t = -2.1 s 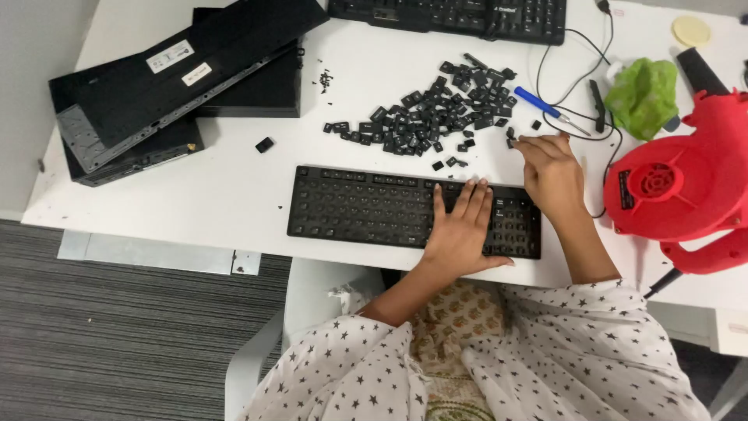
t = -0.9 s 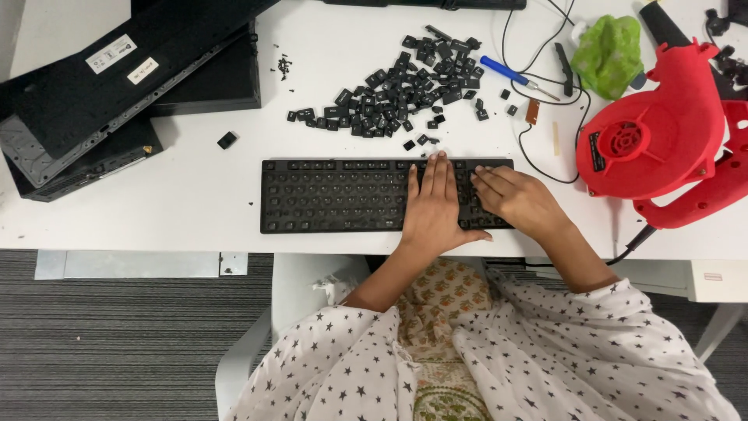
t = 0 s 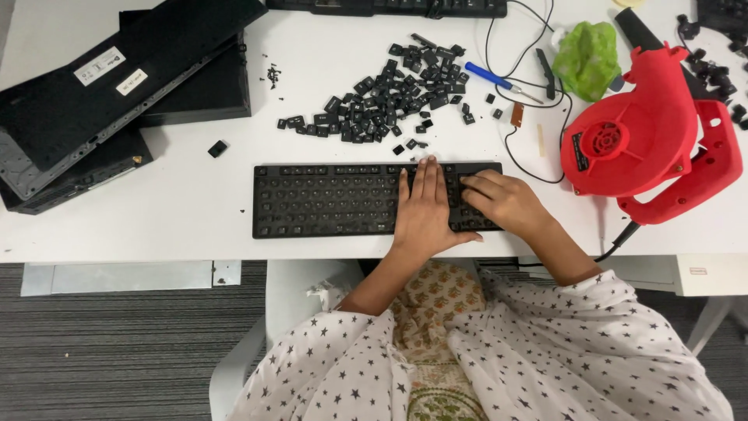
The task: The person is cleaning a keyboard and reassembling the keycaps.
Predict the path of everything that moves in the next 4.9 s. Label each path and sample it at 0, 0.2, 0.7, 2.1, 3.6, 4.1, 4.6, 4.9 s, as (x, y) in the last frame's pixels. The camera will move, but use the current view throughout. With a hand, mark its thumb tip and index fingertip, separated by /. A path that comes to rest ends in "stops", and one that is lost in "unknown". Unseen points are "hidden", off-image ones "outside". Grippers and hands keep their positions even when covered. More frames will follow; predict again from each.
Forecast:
small black keycap: (464, 182) (481, 166) (485, 109) (471, 110) stops
small black keycap: hidden hidden hidden (466, 172) (489, 93) stops
right hand: (479, 202)/(469, 191) (484, 176)/(481, 166) (485, 111)/(483, 111) (481, 182)/(468, 166) (475, 136)/(477, 125) (478, 181)/(471, 160) (481, 182)/(473, 162) (484, 185)/(473, 165)

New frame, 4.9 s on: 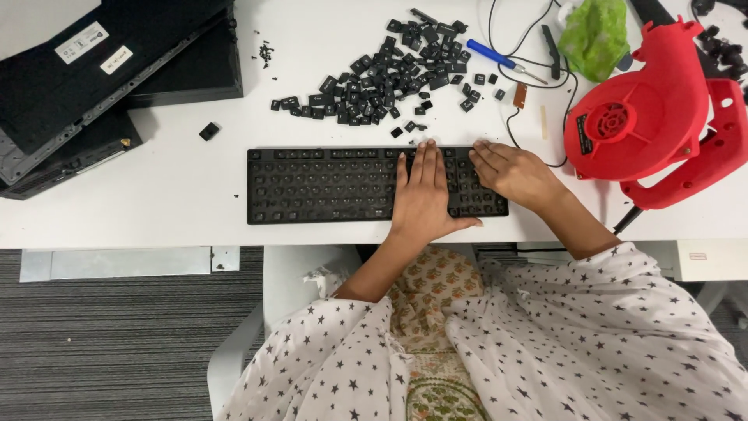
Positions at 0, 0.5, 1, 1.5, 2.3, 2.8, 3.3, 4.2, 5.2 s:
small black keycap: (475, 161) (472, 161) (493, 96) (487, 86) stops
small black keycap: hidden hidden hidden hidden (487, 156) (486, 157) (485, 154) (487, 101) (485, 102)
right hand: (486, 172)/(475, 152) (484, 171)/(474, 158) (496, 99)/(493, 90) (488, 119)/(489, 108) (496, 169)/(490, 150) (495, 170)/(489, 150) (496, 166)/(491, 154) (491, 104)/(489, 101) (506, 187)/(504, 168)

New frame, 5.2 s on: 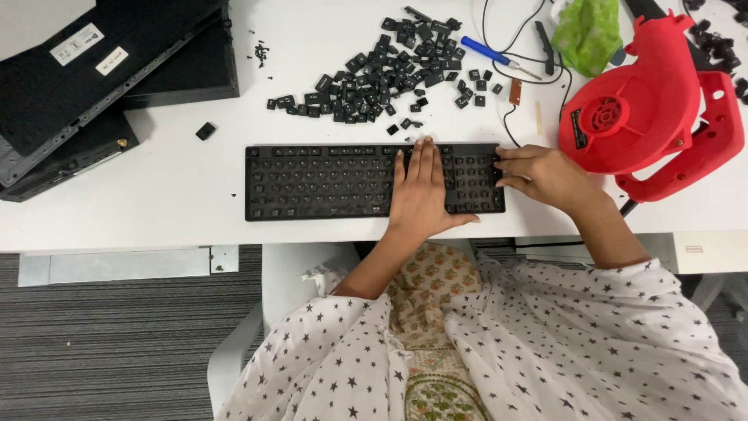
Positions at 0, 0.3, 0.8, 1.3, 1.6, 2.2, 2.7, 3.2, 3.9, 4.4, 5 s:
long black keycap: (497, 173) (497, 174) (495, 172) (496, 163) (507, 170) (505, 80) (501, 79) (501, 79) (501, 79) (501, 79) hidden
small black keycap: hidden hidden hidden hidden hidden hidden hidden (494, 158) (493, 160) (493, 156) (499, 77)
right hand: (501, 186)/(500, 167) (501, 190)/(497, 163) (514, 186)/(494, 171) (493, 156)/(489, 146) (508, 160)/(512, 145) (514, 82)/(504, 81) (501, 139)/(501, 128) (499, 171)/(493, 150) (511, 172)/(493, 156) (509, 164)/(498, 153) (501, 87)/(504, 77)

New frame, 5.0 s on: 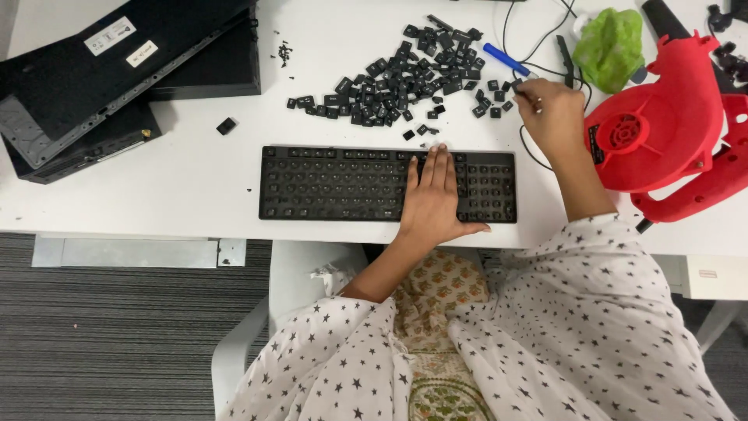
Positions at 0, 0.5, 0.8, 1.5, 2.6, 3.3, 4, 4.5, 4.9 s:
pile of black keycaps: (400, 80) (400, 80) (400, 80) (402, 75) (402, 69) (400, 60) (387, 57) stops
small black keycap: (517, 88) (502, 79) hidden hidden hidden hidden hidden hidden hidden
left hand: (487, 231)/(442, 157) (484, 228)/(443, 152) (483, 229)/(441, 154) (392, 129)/(329, 71) (416, 119)/(379, 57) (418, 102)/(375, 35) (269, 167)/(230, 151) (286, 189)/(248, 175) (291, 190)/(246, 177)
right hand: (519, 97)/(522, 88) (503, 72)/(503, 72) (516, 70)/(510, 62) (448, 125)/(468, 71) (409, 107)/(417, 59) (415, 95)/(426, 49) (508, 149)/(518, 135) (472, 196)/(504, 179) (439, 147)/(440, 141)

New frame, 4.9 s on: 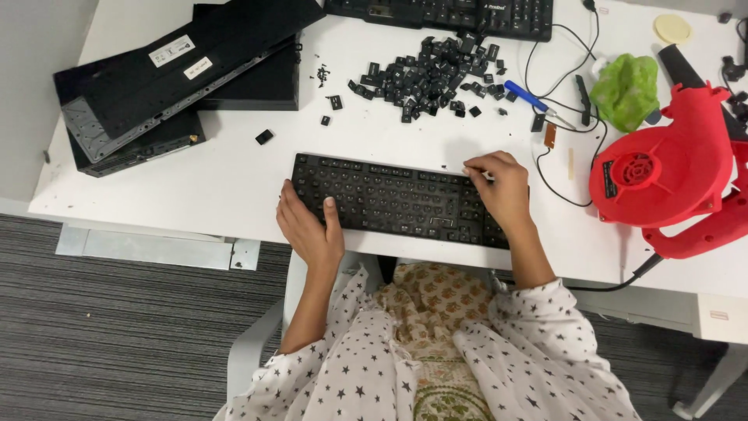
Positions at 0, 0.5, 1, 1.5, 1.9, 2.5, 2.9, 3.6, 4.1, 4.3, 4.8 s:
black keyboard with keycaps removed: (408, 201) (403, 205) (411, 203) (420, 186) stops
left hand: (329, 197)/(288, 182) (345, 201)/(291, 183) (372, 235)/(303, 186) (365, 219)/(301, 174) (364, 212)/(321, 190) (407, 258)/(392, 269) (406, 240)/(392, 255) (404, 238)/(392, 255) (403, 237)/(394, 254) stops
right hand: (469, 167)/(471, 160) (456, 171)/(459, 165) (565, 221)/(570, 213) (519, 203)/(535, 195) (506, 214)/(518, 200) (467, 245)/(482, 265) (465, 243)/(477, 265) (463, 241)/(476, 262) (463, 241)/(475, 263) (460, 239)/(473, 260) (456, 241)/(469, 263)

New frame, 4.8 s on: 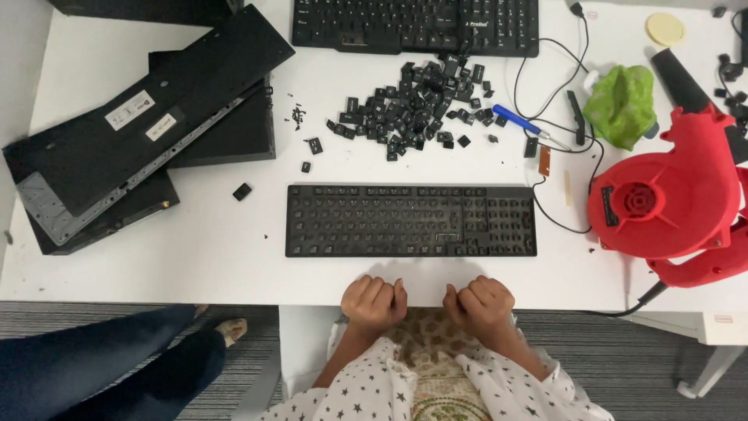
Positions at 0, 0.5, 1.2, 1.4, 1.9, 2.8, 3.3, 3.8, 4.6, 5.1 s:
red electric air blower: (670, 200) (670, 200) (670, 200) (670, 200) (671, 188) (671, 194) (672, 198) (674, 196) (706, 208) (643, 316)
left hand: (395, 277)/(385, 301) (395, 276)/(385, 298) (404, 268)/(393, 283) (405, 270)/(394, 285) stops
right hand: (453, 282)/(469, 306) (444, 278)/(455, 300) (465, 285)/(476, 304) (564, 278)/(561, 301) outside (746, 229)/(720, 225) outside/(723, 228) outside/(725, 221) outside (744, 366)/(729, 348)

